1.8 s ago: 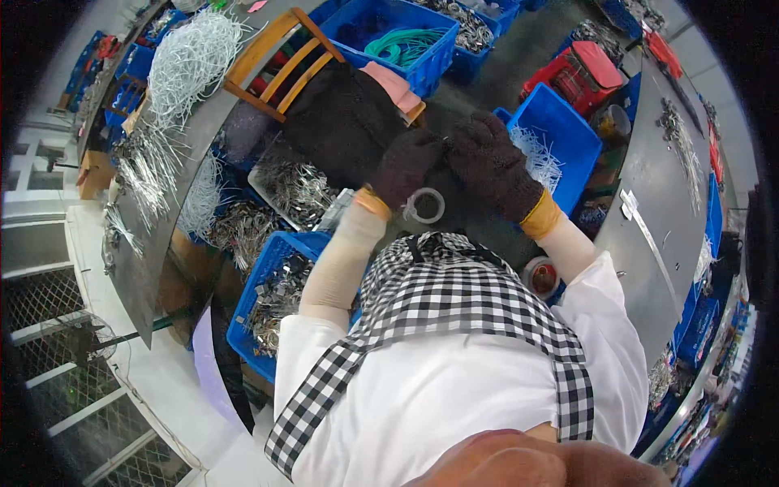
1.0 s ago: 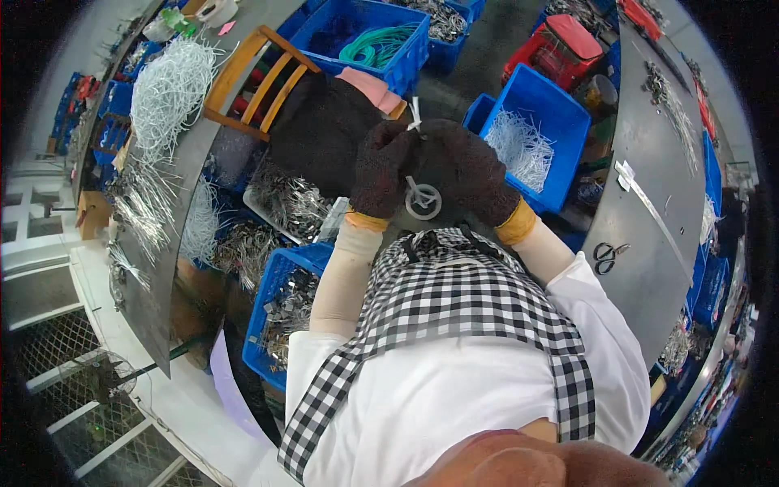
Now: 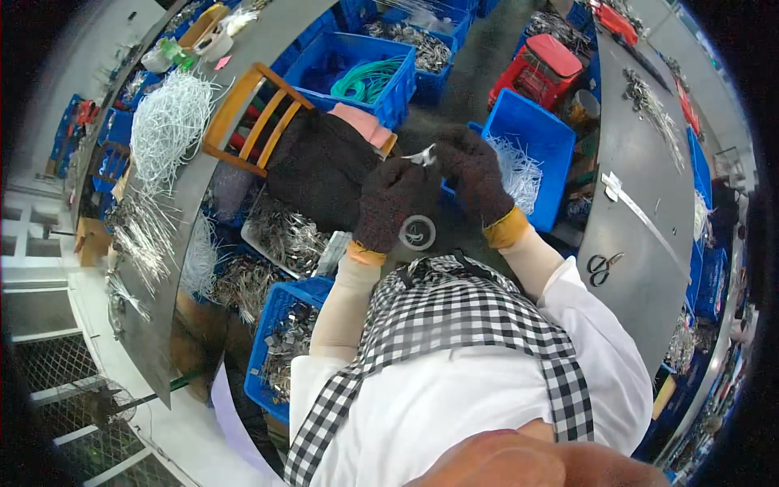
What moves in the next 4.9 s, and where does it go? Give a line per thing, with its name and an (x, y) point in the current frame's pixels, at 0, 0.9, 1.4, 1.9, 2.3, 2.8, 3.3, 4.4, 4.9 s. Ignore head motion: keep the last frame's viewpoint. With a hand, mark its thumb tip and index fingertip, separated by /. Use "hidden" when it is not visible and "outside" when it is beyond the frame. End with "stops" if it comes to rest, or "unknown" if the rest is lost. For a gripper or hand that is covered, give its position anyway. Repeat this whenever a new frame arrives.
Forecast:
long white plastic strap: (422, 157) (401, 108) (370, 149) (347, 149) (291, 138) (229, 142) (254, 74) (290, 85) (267, 110)
left hand: (417, 174)/(419, 172) (394, 168)/(391, 153) (306, 149)/(300, 134) (274, 189)/(266, 176) (233, 205)/(230, 201) (201, 201)/(200, 204) (222, 172)/(224, 176) (236, 178)/(234, 177) (245, 162)/(241, 162)
right hand: (441, 150)/(438, 141) (425, 151)/(417, 131) (439, 156)/(431, 151) (426, 129)/(410, 121) (370, 90)/(359, 87) (282, 78)/(278, 78) (272, 57)/(278, 54) (320, 94)/(324, 93) (270, 146)/(268, 147)

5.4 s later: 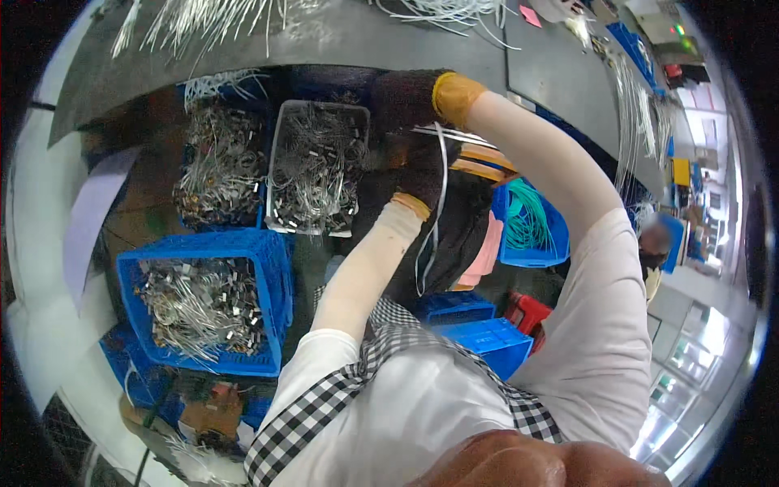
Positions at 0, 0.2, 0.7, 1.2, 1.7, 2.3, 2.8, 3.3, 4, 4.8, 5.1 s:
long white plastic strap: (441, 136) (446, 129) (459, 136) (490, 144) (503, 148) (509, 147) (494, 141) (503, 144) (492, 151) (487, 135) (489, 133)
left hand: (454, 137)/(454, 146) (450, 143)/(447, 132) (406, 134)/(392, 140) (441, 139)/(433, 139) (442, 151)/(446, 134) (430, 138)/(418, 134) (424, 183)/(422, 174) (430, 160)/(430, 146) (443, 156)/(449, 144) (400, 112)/(409, 99) (449, 186)/(449, 173)
right hand: (392, 123)/(389, 114) (388, 103)/(385, 92) (486, 70)/(480, 65) (502, 108)/(490, 104) (571, 147)/(566, 142) (488, 211)/(490, 198) (440, 228)/(441, 215) (440, 225)/(440, 208) (506, 175)/(498, 164) (546, 182)/(543, 180) (475, 238)/(472, 230)

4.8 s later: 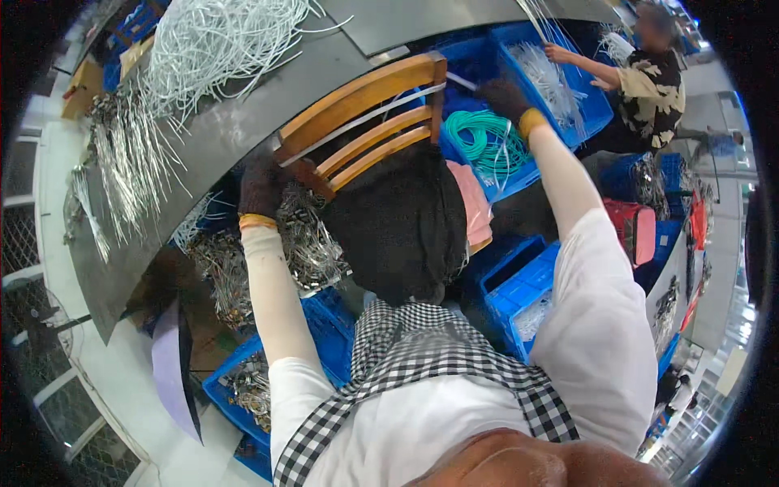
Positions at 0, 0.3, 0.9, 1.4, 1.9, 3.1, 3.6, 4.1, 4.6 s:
long white plastic strap: (371, 113) (370, 112) (353, 128) (373, 118) (364, 116) (368, 120) (371, 120) (364, 117) (356, 122)
left hand: (281, 168)/(279, 154) (360, 193)/(355, 180) (261, 191)/(261, 178) (272, 153)/(274, 132) (292, 170)/(285, 157) (274, 159)/(267, 147) (266, 158)/(264, 153) (388, 208)/(388, 192) (282, 181)/(278, 173)
right hand: (477, 97)/(475, 97) (435, 210)/(430, 203) (392, 144)/(387, 135) (443, 27)/(437, 23) (476, 182)/(470, 172) (411, 28)/(405, 20) (497, 133)/(488, 126) (465, 243)/(457, 233) (330, 40)/(345, 40)

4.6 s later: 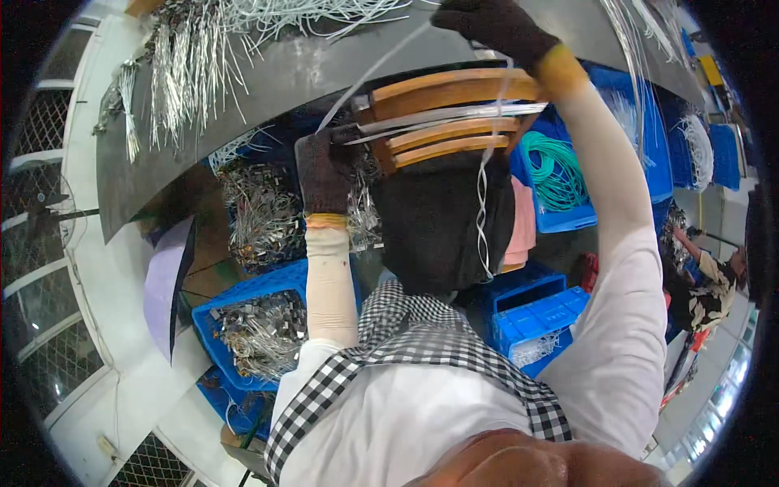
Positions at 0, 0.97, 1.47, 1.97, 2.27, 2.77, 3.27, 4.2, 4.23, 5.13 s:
long white plastic strap: (444, 114) (456, 108) (448, 114) (464, 121) (452, 120) (435, 248) (476, 267) (476, 268) (478, 268) (490, 282)
left hand: (346, 145)/(345, 136) (509, 236)/(520, 225) (446, 204)/(450, 188) (436, 210)/(447, 202) (420, 225)/(433, 214) (359, 163)/(358, 160) (390, 137)/(382, 134) (403, 180)/(398, 176) (404, 183)/(399, 179) (403, 198)/(400, 191)
right hand: (448, 23)/(461, 29) (512, 275)/(505, 259) (521, 199)/(512, 193) (521, 254)/(515, 251) (529, 305)/(535, 304) (521, 379)/(528, 369) (538, 400)/(544, 392) (571, 420)/(576, 411) (570, 420)/(575, 411) (620, 431)/(631, 422)

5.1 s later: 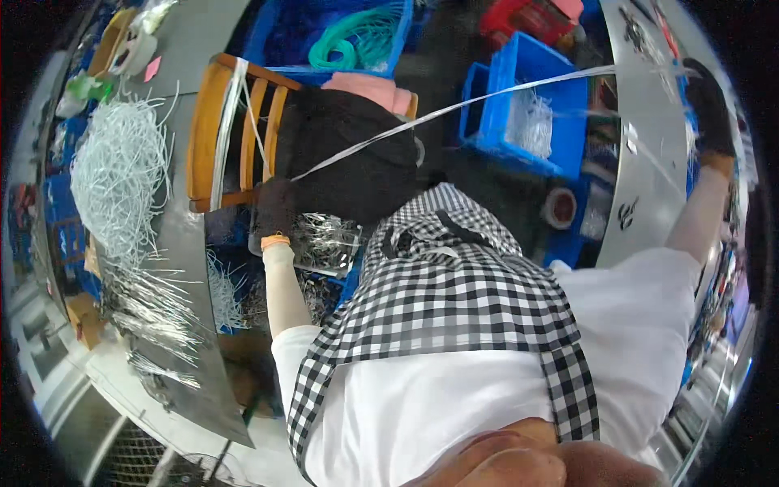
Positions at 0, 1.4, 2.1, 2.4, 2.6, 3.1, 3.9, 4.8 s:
long white plastic strap: (389, 133) (241, 124) (265, 102) (231, 113) (220, 126) (245, 116) (244, 105) (259, 98)
left hand: (290, 184)/(287, 183) (223, 215)/(212, 208) (216, 206)/(209, 198) (339, 138)/(335, 111) (294, 195)/(278, 176) (233, 213)/(220, 205) (352, 118)/(342, 87) (236, 182)/(217, 174)
right hand: (683, 75)/(678, 58) (162, 76)/(159, 72) (348, 23)/(348, 25) (390, 147)/(371, 141) (415, 72)/(392, 74) (196, 27)/(180, 42) (405, 125)/(396, 119) outside

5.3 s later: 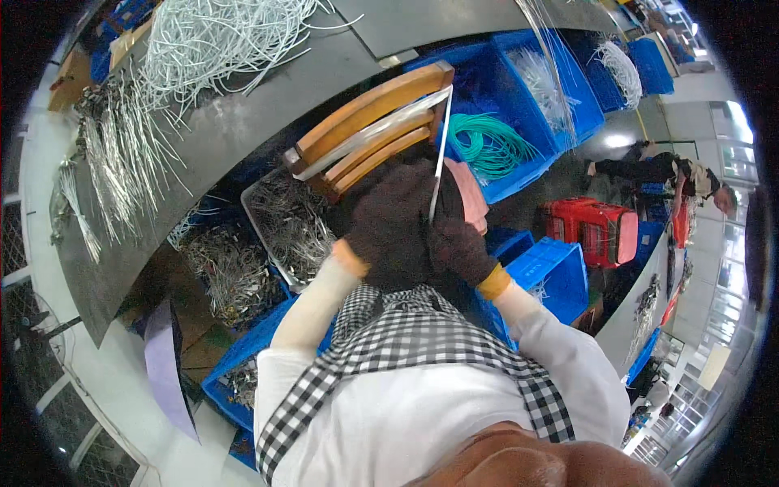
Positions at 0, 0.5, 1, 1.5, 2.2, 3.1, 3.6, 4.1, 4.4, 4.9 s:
long white plastic strap: (375, 128) (363, 135) (379, 130) (374, 128) (361, 137) (383, 124) (370, 126) (381, 129) stops
left hand: (412, 204)/(421, 189) (306, 211)/(301, 201) (298, 161)/(298, 151) (407, 220)/(416, 198) (285, 190)/(283, 181) (417, 216)/(426, 197) (313, 211)/(308, 198) (294, 173)/(292, 166) (298, 174)/(287, 157) (283, 163)/(276, 147)
right hand: (443, 232)/(440, 225) (505, 136)/(500, 133) (472, 60)/(467, 54) (437, 246)/(430, 234) (401, 47)/(396, 41) (440, 243)/(436, 230) (519, 168)/(510, 158) (437, 11)/(428, 9) outside (489, 161)/(484, 158)

